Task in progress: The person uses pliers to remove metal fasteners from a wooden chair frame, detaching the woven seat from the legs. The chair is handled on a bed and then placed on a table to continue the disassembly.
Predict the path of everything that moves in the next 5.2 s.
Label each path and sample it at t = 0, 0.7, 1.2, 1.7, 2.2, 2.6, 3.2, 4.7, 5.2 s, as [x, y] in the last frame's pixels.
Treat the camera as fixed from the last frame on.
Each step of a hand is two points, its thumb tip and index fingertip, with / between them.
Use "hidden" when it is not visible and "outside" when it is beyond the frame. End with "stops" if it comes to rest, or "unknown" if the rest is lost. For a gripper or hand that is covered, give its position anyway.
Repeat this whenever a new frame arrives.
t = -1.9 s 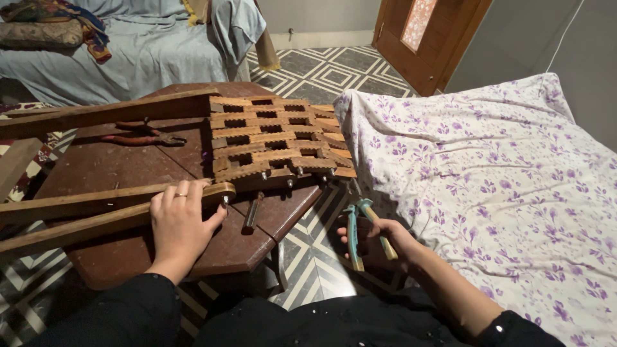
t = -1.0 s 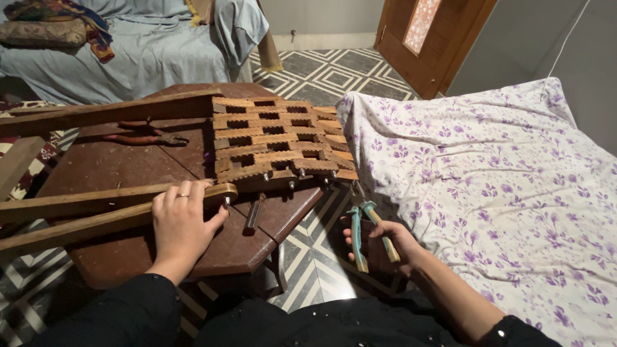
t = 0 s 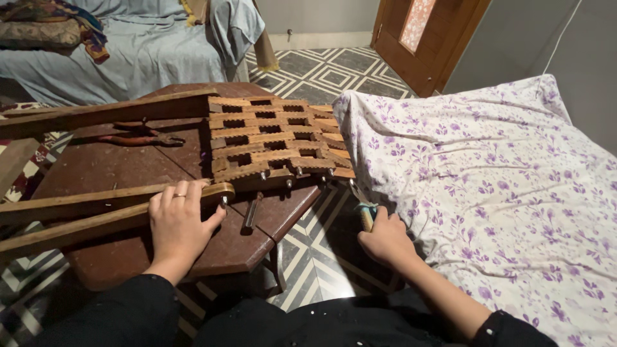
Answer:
teal and yellow handled pliers: [366, 209] [359, 211] [362, 212] [361, 213] [362, 212] [365, 212] [365, 209] [357, 215] [355, 219]
left hand: [222, 208]/[202, 185] [221, 208]/[200, 186] [221, 209]/[201, 187] [221, 209]/[201, 186] [222, 210]/[201, 187] [224, 210]/[202, 187] [223, 209]/[201, 187] [382, 267]/[355, 244] [383, 268]/[369, 247]
right hand: [364, 236]/[382, 215] [371, 229]/[346, 219] [372, 230]/[349, 222] [374, 232]/[347, 225] [376, 230]/[342, 221] [375, 226]/[345, 218] [362, 230]/[379, 213] [331, 235]/[373, 228] [364, 220]/[355, 236]

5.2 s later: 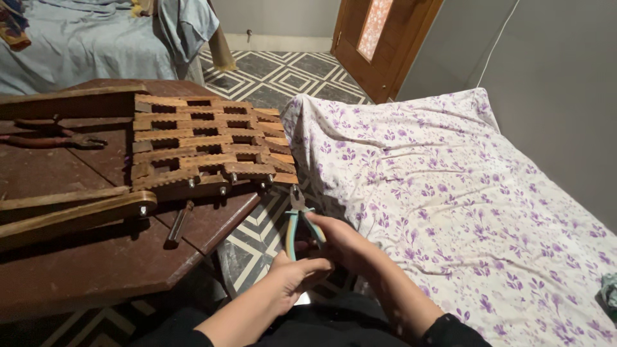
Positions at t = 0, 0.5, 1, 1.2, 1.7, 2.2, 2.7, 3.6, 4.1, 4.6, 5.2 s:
teal and yellow handled pliers: [300, 218] [294, 220] [294, 219] [296, 221] [292, 220] [286, 218] [289, 223] [290, 222] [288, 230] [238, 216] [184, 230]
left hand: [328, 265]/[315, 245] [306, 259]/[314, 248] [313, 265]/[311, 264] [312, 259]/[312, 267] [290, 248]/[312, 258] [285, 244]/[314, 246] [289, 251]/[305, 275] [291, 250]/[314, 274] [296, 281]/[304, 283] [237, 273]/[248, 270] [186, 283]/[198, 280]
right hand: [308, 218]/[301, 235] [317, 216]/[280, 235] [306, 223]/[282, 236] [303, 230]/[292, 240] [277, 238]/[298, 239] [303, 212]/[272, 243] [302, 214]/[272, 241] [278, 231]/[291, 243] [278, 242]/[287, 254] [222, 259]/[241, 246] [206, 242]/[198, 247]

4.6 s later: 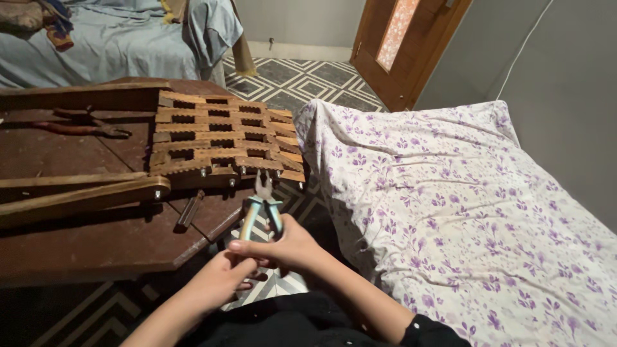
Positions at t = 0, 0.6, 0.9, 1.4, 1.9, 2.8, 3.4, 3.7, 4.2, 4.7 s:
teal and yellow handled pliers: [262, 207] [213, 215] [213, 212] [215, 214] [215, 214] [208, 211] [208, 208] stops
left hand: [256, 261]/[266, 261] [209, 263]/[220, 262] [215, 260]/[222, 258] [209, 262]/[221, 257] [201, 262]/[219, 261] [202, 262]/[216, 261] [202, 255]/[220, 252] [194, 253]/[207, 259] [199, 259]/[208, 262] [199, 258]/[213, 260]
right hand: [245, 242]/[263, 235] [232, 227]/[224, 231] [224, 223]/[217, 228] [226, 228]/[216, 235] [232, 223]/[221, 238] [225, 219]/[216, 232] [236, 213]/[205, 215] [229, 207]/[183, 230] [223, 203]/[176, 230] [223, 205]/[179, 227]

